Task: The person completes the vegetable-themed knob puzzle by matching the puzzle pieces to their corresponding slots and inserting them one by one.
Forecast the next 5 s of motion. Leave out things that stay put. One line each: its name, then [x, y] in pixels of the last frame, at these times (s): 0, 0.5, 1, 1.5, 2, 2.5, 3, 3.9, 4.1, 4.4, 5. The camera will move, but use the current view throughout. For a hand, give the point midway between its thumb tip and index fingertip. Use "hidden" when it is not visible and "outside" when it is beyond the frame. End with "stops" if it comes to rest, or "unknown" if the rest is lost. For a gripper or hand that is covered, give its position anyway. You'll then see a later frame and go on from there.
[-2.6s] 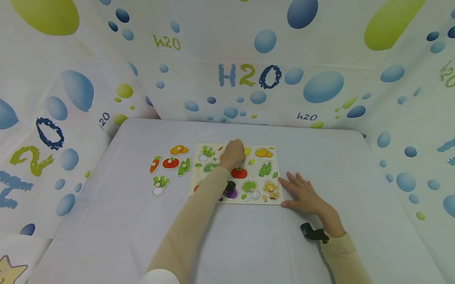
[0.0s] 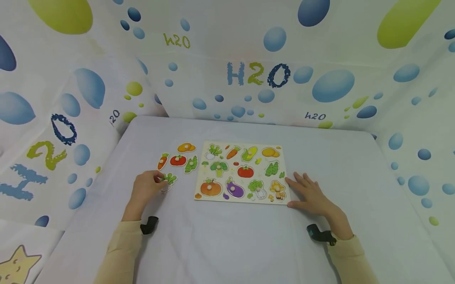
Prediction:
white radish puzzle piece: [167, 182] [167, 183] [167, 182] [168, 181] [167, 177] [184, 162] [204, 151] [213, 152] stops
left hand: [160, 182] [160, 183] [161, 182] [159, 183] [160, 178] [178, 162] [197, 151] [206, 151] stops

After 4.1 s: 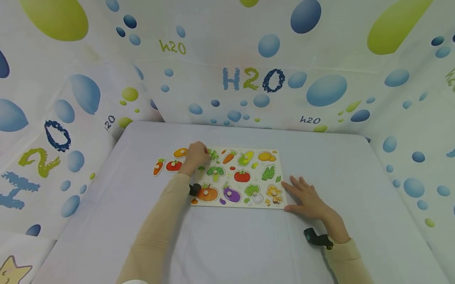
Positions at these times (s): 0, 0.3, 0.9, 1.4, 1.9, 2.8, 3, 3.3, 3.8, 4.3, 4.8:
orange carrot puzzle piece: [158, 167] [158, 167] [158, 167] [158, 167] [158, 167] [158, 167] [158, 167] [158, 166] [158, 166] [159, 162] [177, 153]
left hand: [203, 157] [203, 157] [202, 157] [202, 155] [193, 151] [155, 164] [153, 166] [151, 167] [151, 167] [152, 163] [171, 153]

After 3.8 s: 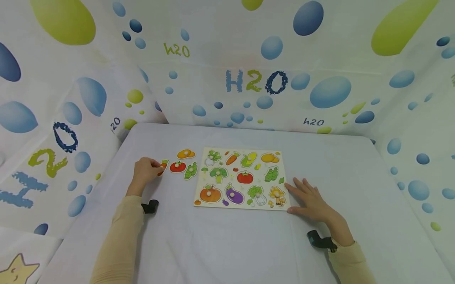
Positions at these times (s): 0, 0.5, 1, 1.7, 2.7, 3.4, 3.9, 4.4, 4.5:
orange carrot puzzle piece: [162, 167] [163, 163] [181, 154] [219, 151] [233, 158] stops
left hand: [155, 168] [156, 164] [174, 154] [212, 150] [225, 158] [225, 158] [225, 157] [211, 146] [205, 146]

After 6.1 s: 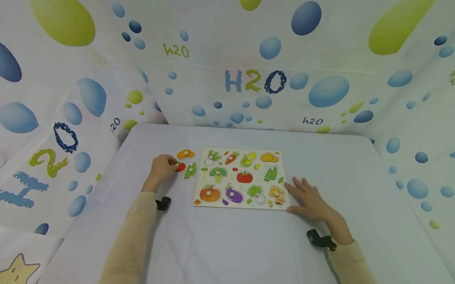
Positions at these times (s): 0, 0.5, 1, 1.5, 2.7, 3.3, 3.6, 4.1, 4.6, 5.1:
red tomato puzzle piece: [178, 166] [178, 166] [183, 162] [210, 158] [243, 173] [245, 176] stops
left hand: [172, 165] [172, 165] [176, 161] [204, 157] [236, 172] [239, 174] [238, 176] [238, 176] [237, 173] [211, 161]

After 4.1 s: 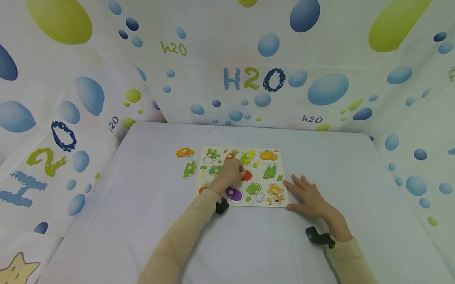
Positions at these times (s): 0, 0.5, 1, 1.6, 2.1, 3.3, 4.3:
green pea pod puzzle piece: [190, 168] [190, 168] [190, 168] [190, 168] [190, 168] [209, 158] [259, 162]
left hand: [237, 174] [236, 171] [209, 159] [184, 164] [185, 168] [203, 158] [254, 164]

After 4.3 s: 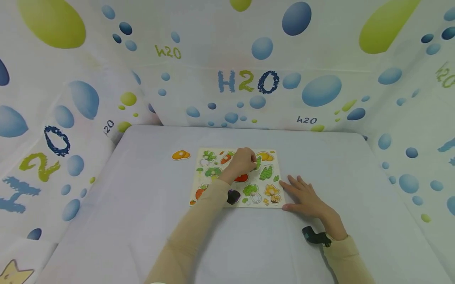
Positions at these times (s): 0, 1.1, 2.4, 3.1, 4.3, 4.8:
green pea pod puzzle piece: [255, 163] [267, 171] stops
left hand: [250, 165] [262, 173] [262, 171] [225, 144] [175, 154] [175, 154]

